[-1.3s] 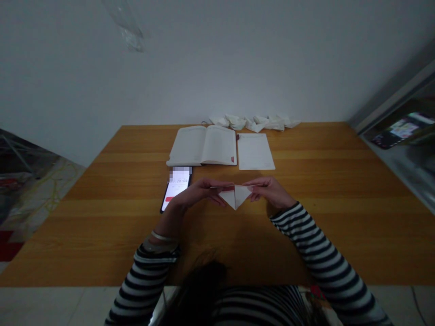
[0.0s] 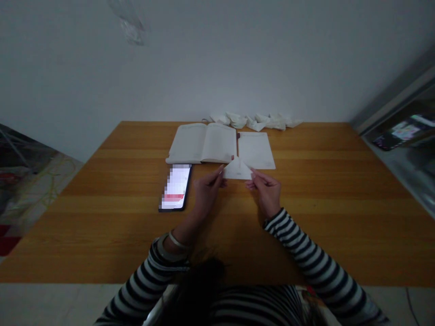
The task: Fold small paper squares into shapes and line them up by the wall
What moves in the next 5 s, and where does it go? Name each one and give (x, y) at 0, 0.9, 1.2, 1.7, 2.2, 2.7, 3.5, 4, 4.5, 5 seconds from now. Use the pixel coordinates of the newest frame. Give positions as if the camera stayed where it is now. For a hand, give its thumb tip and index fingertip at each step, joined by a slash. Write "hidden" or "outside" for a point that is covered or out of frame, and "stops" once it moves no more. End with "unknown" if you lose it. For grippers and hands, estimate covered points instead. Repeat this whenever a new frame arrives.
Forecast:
folded white paper: (238, 170) (240, 177) (240, 180) (246, 181) (249, 178) (248, 177) (240, 186) (245, 183) (243, 196) (239, 194)
left hand: (224, 173)/(224, 167) (224, 182)/(231, 179) (222, 184)/(231, 181) (241, 186)/(247, 184) (242, 187)/(247, 177) (241, 189)/(251, 176) (244, 192)/(247, 176) (237, 186)/(245, 175) (238, 180)/(242, 191) (235, 180)/(243, 183)
right hand: (252, 174)/(250, 170) (253, 176)/(252, 177) (253, 176)/(252, 180) (249, 177)/(254, 168) (242, 183)/(248, 162) (245, 180)/(245, 167) (248, 184)/(238, 177) (245, 182)/(244, 173) (238, 186)/(234, 183) (234, 187)/(242, 175)

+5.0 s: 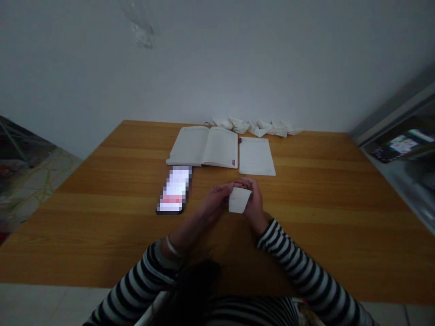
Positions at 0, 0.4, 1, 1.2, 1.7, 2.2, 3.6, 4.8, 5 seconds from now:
folded white paper: (239, 199) (232, 192) (238, 193) (236, 201) (236, 200) (239, 188) (235, 195) (236, 186) (240, 191)
left hand: (235, 185)/(243, 188) (226, 178)/(228, 172) (237, 186)/(236, 182) (238, 187)/(236, 188) (237, 187)/(235, 183) (238, 185)/(235, 199) (237, 187)/(234, 200) (242, 195)/(234, 178) (241, 194)/(239, 178)
right hand: (234, 192)/(242, 180) (242, 184)/(235, 178) (243, 184)/(246, 183) (239, 185)/(240, 191) (239, 186)/(247, 198) (251, 181)/(248, 192) (242, 187)/(247, 201) (242, 184)/(241, 195) (244, 183)/(242, 197)

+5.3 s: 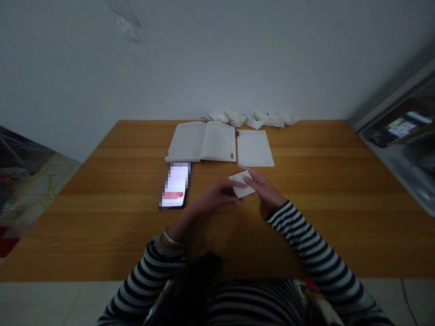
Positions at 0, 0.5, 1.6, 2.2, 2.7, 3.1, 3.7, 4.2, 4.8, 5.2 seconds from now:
folded white paper: (242, 183) (235, 171) (238, 178) (238, 180) (238, 178) (237, 178) (239, 179) (236, 186) (236, 185) (236, 182)
left hand: (242, 203)/(246, 190) (238, 187)/(238, 179) (234, 182)/(232, 172) (232, 176)/(230, 180) (232, 173)/(225, 180) (230, 173)/(226, 172) (232, 174)/(232, 171) (237, 179)/(236, 178) (238, 184)/(233, 165) (232, 182)/(221, 157)
right hand: (243, 178)/(237, 171) (243, 179)/(239, 177) (244, 179)/(248, 183) (242, 179)/(242, 178) (244, 175)/(251, 183) (246, 174)/(250, 182) (246, 173)/(250, 171) (235, 183)/(242, 174) (240, 181)/(241, 171) (244, 177)/(243, 171)

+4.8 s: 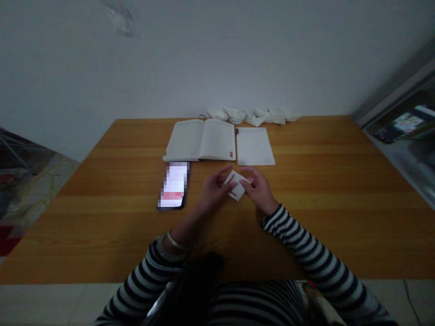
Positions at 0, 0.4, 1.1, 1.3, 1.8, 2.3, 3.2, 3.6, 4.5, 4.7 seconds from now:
folded white paper: (236, 185) (236, 182) (240, 177) (232, 177) (231, 182) (234, 176) stops
left hand: (238, 183)/(233, 164) (231, 181)/(221, 156) unknown
right hand: (240, 180)/(241, 170) (244, 177)/(243, 169) (231, 189)/(229, 168) (232, 186)/(241, 160) (240, 182)/(236, 170) (243, 178)/(241, 177) (239, 176)/(241, 181) (239, 174)/(243, 183) (240, 175)/(247, 173) (241, 173)/(243, 171)

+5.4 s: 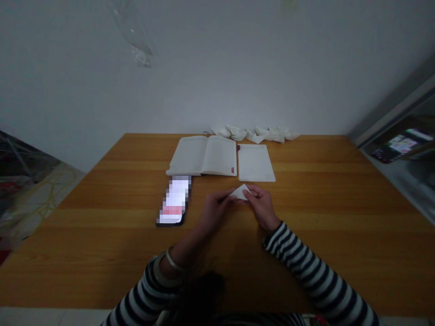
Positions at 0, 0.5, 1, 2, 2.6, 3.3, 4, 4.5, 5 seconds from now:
folded white paper: (241, 193) (238, 196) (240, 197) (242, 196) (238, 201) (237, 199) (234, 202) (237, 196) (236, 196)
left hand: (236, 197)/(238, 190) (234, 194)/(234, 204) (237, 195)/(236, 214) (241, 202)/(244, 192) (236, 195)/(240, 192) (232, 194)/(232, 195) (231, 194)/(233, 191) (239, 203)/(240, 189) (236, 199)/(238, 190)
right hand: (243, 190)/(240, 188) (238, 195)/(237, 193) (235, 198)/(232, 195) (239, 199)/(234, 185) (238, 196)/(236, 196) (229, 202)/(230, 203) (229, 207)/(232, 191) (236, 198)/(236, 193) (239, 203)/(236, 191)

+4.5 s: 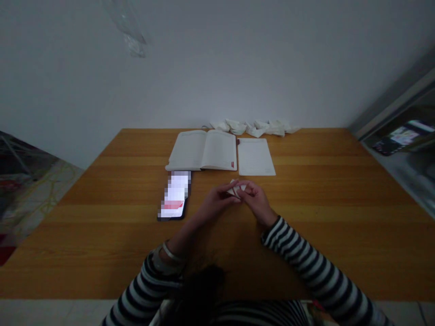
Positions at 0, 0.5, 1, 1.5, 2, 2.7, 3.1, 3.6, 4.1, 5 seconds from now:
folded white paper: (237, 190) (236, 190) (236, 190) (236, 190) (233, 194) (239, 188) (226, 193) (232, 190) (232, 193) (237, 187)
left hand: (239, 197)/(240, 183) (236, 193)/(238, 184) (234, 189)/(232, 190) (233, 185)/(236, 188) (237, 190)/(236, 191) (235, 187)/(241, 186) (227, 183)/(232, 188) (231, 187)/(236, 189) (231, 188)/(235, 184) (236, 185)/(234, 191)
right hand: (236, 192)/(236, 187) (239, 197)/(236, 185) (240, 192)/(245, 195) (239, 188)/(244, 181) (234, 193)/(238, 183) (241, 188)/(243, 179) (230, 204)/(223, 192) (237, 194)/(232, 194) (237, 195)/(235, 194) (240, 188)/(242, 195)

